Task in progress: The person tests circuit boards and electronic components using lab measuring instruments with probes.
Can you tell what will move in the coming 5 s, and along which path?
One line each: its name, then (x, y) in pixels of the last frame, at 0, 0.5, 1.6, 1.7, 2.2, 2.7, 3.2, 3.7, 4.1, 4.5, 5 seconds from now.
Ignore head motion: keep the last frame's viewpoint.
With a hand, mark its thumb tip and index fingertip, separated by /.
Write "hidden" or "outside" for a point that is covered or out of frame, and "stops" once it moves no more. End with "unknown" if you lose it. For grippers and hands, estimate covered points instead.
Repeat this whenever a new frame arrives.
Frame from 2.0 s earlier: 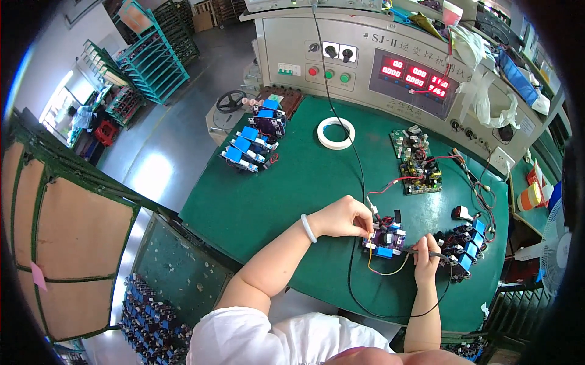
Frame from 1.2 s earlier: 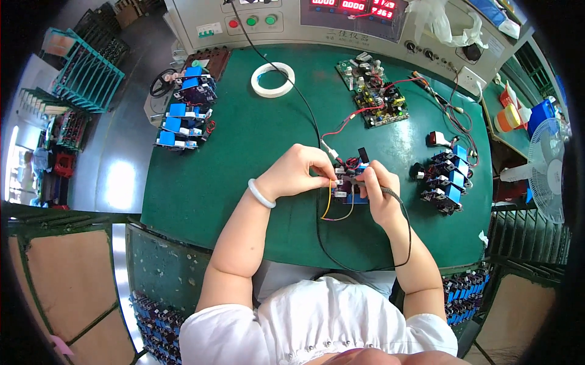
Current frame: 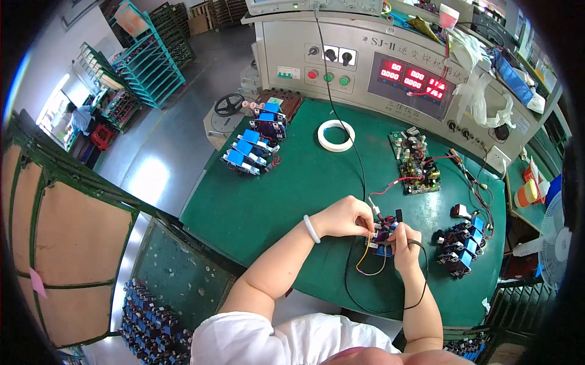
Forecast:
purple circuit board with blue capacitors: (384, 238) (386, 237) (384, 239) (385, 241) (445, 263) (443, 262) (456, 242) (464, 242) stops
purple circuit board with blue capacitors: (241, 163) (241, 163) (241, 163) (241, 163) (241, 163) (241, 163) (241, 163) (241, 163) (237, 171) (233, 180) (253, 218)
gray oscilloscope probe with yellow ground lead: (404, 240) (424, 234) (381, 261) (382, 263) (447, 276) (439, 275) (457, 253) (458, 271) (432, 286) (426, 290) (425, 298)
red power lead with white connector: (373, 205) (373, 205) (377, 223) (375, 220) (382, 226) stops
left hand: (368, 237)/(371, 232) (353, 250)/(362, 246) (370, 223)/(372, 219) (366, 223)/(368, 219) (370, 223)/(376, 218) (366, 220)/(372, 214) (368, 220)/(374, 214) (282, 174)/(274, 152) (236, 179)/(223, 167) (229, 184)/(217, 176) (240, 218)/(228, 205)
right hand: (399, 224)/(392, 243) (414, 224)/(408, 231) (375, 261)/(386, 248) (375, 262)/(384, 250) (441, 276)/(453, 266) (434, 272)/(461, 255) (452, 250)/(473, 231) (451, 257)/(482, 241) (413, 273)/(446, 254) (406, 278)/(434, 259) (411, 280)/(431, 268)

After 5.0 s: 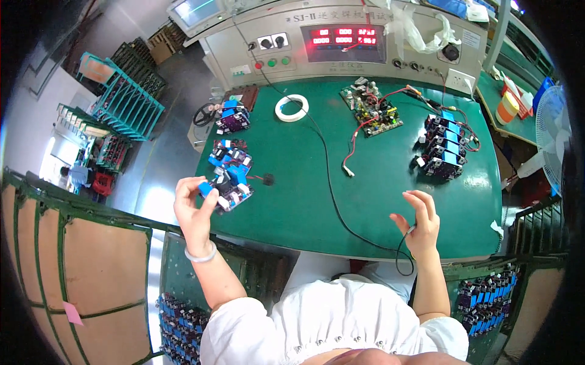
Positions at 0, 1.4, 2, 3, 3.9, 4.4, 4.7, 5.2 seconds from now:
purple circuit board with blue capacitors: (227, 189) (377, 199) stops
gray oscilloscope probe with yellow ground lead: (413, 228) (369, 189) (392, 168) (392, 168) (422, 189) (497, 223) (440, 203) (404, 200)
red power lead with white connector: (347, 170) (346, 166) (363, 165) (365, 165) (354, 165) stops
left hand: (216, 192)/(206, 186) (345, 168)/(343, 164) (355, 171)/(362, 166) (356, 166)/(362, 163) (367, 195)/(372, 181) (370, 240)/(378, 239) (357, 206)/(366, 201) (346, 198)/(355, 195)
right hand: (393, 214)/(406, 195) (371, 192)/(367, 181) (375, 169)/(375, 169) (375, 171)/(375, 169) (438, 192)/(416, 189) (522, 287)/(514, 253) (482, 197)/(445, 186) (430, 186)/(399, 201)

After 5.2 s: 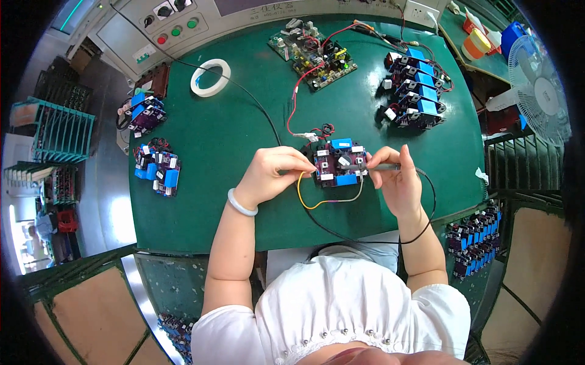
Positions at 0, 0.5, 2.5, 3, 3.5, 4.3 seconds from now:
gray oscilloscope probe with yellow ground lead: (377, 167) (391, 151) (393, 152) (393, 152) (366, 154) (353, 161)
right hand: (407, 145)/(371, 169) (390, 145)/(390, 150) (380, 142)/(390, 153) (378, 143)/(390, 153) (352, 151)/(361, 155) (340, 155)/(348, 158)

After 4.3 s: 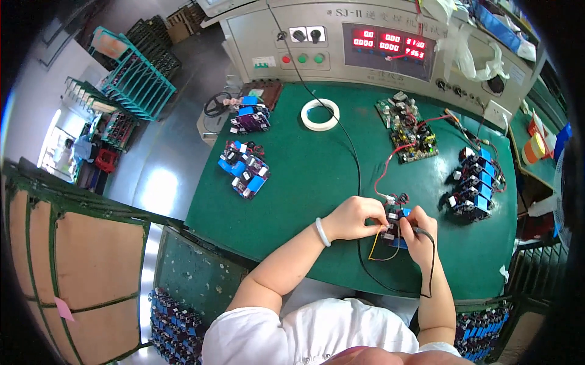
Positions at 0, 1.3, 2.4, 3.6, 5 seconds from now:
purple circuit board with blue capacitors: (398, 227) (399, 226) (399, 223) (424, 228) (466, 219)
gray oscilloscope probe with yellow ground lead: (411, 229) (419, 227) (401, 217) (428, 248) (438, 251)
red power lead with white connector: (387, 197) (387, 197) (385, 190) (368, 176) (424, 209)
right hand: (403, 221)/(409, 225) (406, 225)/(413, 229) (402, 208)/(393, 193) (418, 243)/(437, 232) (438, 237)/(443, 242)

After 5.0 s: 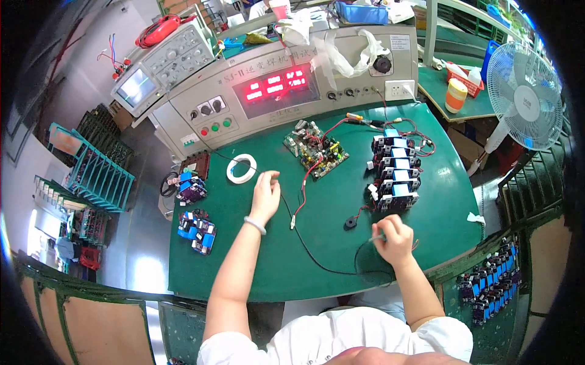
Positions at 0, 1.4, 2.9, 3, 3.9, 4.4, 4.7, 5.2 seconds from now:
gray oscilloscope probe with yellow ground lead: (382, 237) (370, 241) (366, 246) (366, 246) (334, 215) (320, 222) (312, 222) (352, 245)
green power supply circuit board: (315, 149) (315, 149) (302, 160) stops
left hand: (277, 183)/(277, 174) (271, 154)/(274, 147) (287, 133)/(289, 138) (285, 132)/(288, 135) (274, 170)/(261, 159) (253, 209)/(248, 202) (212, 243)/(198, 235) (221, 251)/(210, 249)
right hand: (377, 226)/(382, 228) (366, 239)/(373, 238) (363, 245)/(371, 243) (364, 244)/(372, 242) (332, 221)/(344, 209) (322, 226)/(326, 220) (310, 229)/(315, 219) (348, 249)/(348, 242)

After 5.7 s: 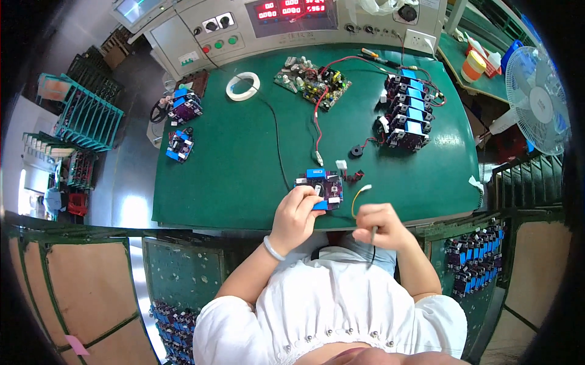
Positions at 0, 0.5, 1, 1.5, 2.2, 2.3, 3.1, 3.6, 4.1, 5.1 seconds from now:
purple circuit board with blue capacitors: (319, 190) (332, 188) stops
gray oscilloscope probe with yellow ground lead: (375, 232) (389, 193) (362, 174) (368, 181) (364, 176) (368, 179) (392, 194) (375, 187) (374, 189) (383, 186)
red power lead with white connector: (319, 158) (319, 158) (320, 159) (334, 158) (341, 159) (340, 154) stops
left hand: (320, 211)/(320, 202) (323, 216)/(308, 193) (310, 174)/(314, 164) (333, 160)/(331, 155) (338, 160)/(336, 154) (338, 155)/(336, 146) (306, 213)/(319, 207) (308, 199)/(313, 196) (308, 197)/(312, 190) (314, 195)/(317, 187)
right hand: (354, 237)/(364, 233) (366, 195)/(371, 185) (352, 176)/(351, 164) (352, 173)/(351, 163) (350, 171)/(351, 162) (353, 170)/(356, 160) (429, 173)/(388, 183) (399, 171)/(366, 187) (362, 185)/(361, 186) (371, 181)/(375, 187)

